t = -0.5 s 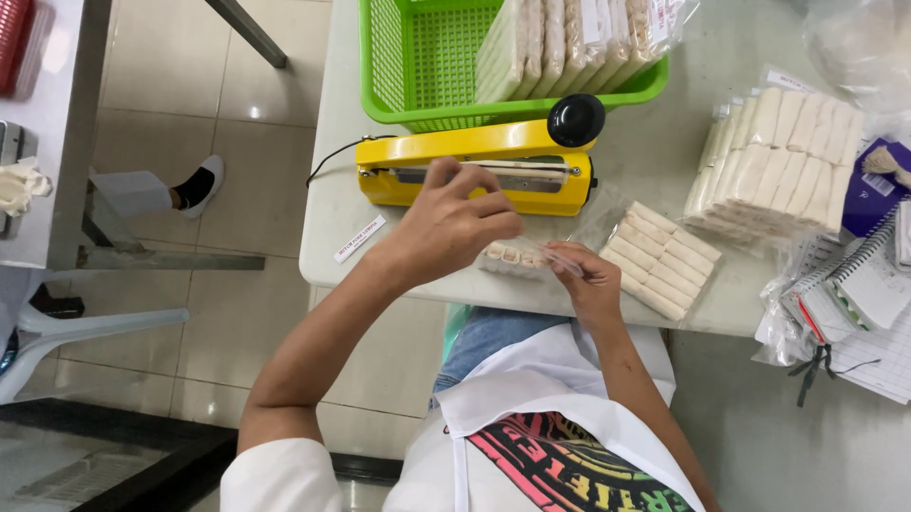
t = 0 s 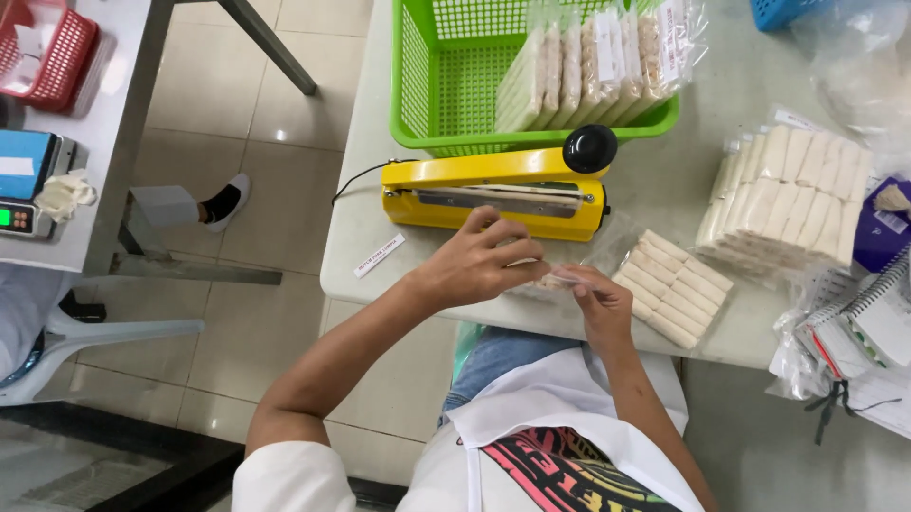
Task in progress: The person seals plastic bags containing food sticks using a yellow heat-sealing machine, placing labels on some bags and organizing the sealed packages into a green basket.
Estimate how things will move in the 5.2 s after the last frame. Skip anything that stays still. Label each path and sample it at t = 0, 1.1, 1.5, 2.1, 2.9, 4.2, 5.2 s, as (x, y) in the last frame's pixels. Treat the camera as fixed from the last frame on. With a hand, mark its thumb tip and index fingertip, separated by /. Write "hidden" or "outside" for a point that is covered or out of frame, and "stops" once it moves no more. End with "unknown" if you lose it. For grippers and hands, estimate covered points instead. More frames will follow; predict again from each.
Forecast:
clear bag of food sticks: (544, 284) (542, 282) (537, 273) (506, 254) (502, 255) (515, 69) (501, 84)
clear bag of food sticks: (670, 289) (670, 289) (670, 289) (670, 289) (670, 289) (670, 289) (573, 284)
white paper label strip: (555, 276) (548, 275) (541, 264) (511, 193) (507, 193) hidden hidden
left hand: (542, 263)/(537, 271) (527, 277)/(522, 266) (520, 296)/(530, 251) (507, 211)/(504, 225) (505, 216)/(500, 228) (526, 96)/(502, 79) (555, 305)/(561, 288)
right hand: (575, 284)/(560, 274) (593, 272)/(568, 269) (605, 261)/(579, 264) (615, 98)/(602, 119) (583, 151)/(590, 177) (576, 273)/(580, 268) (603, 296)/(611, 265)

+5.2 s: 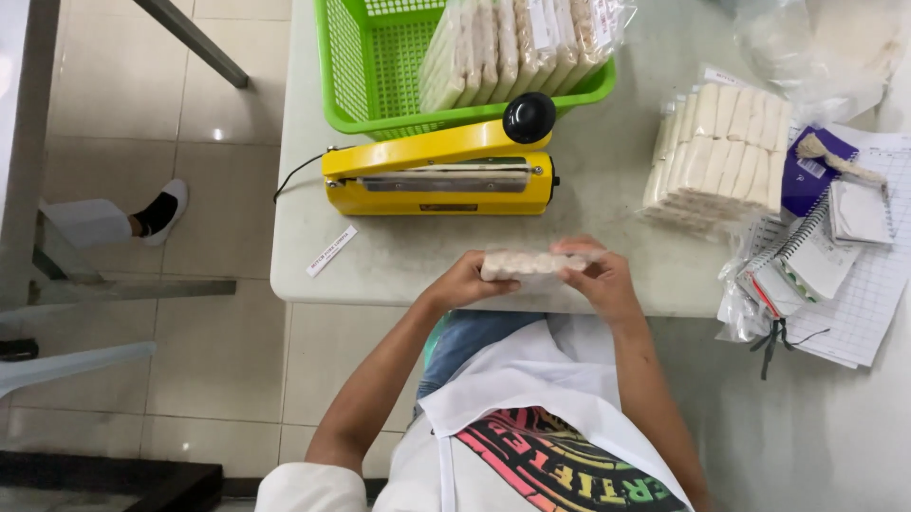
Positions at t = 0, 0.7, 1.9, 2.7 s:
clear bag of food sticks: (534, 265) (459, 234) (455, 239) (484, 269)
left hand: (518, 289)/(522, 271) (446, 220)/(444, 214) (439, 215)/(439, 211) (449, 284)/(444, 243)
right hand: (563, 274)/(568, 242) (545, 108)/(549, 124) (530, 137)/(534, 160) (514, 263)/(516, 262)

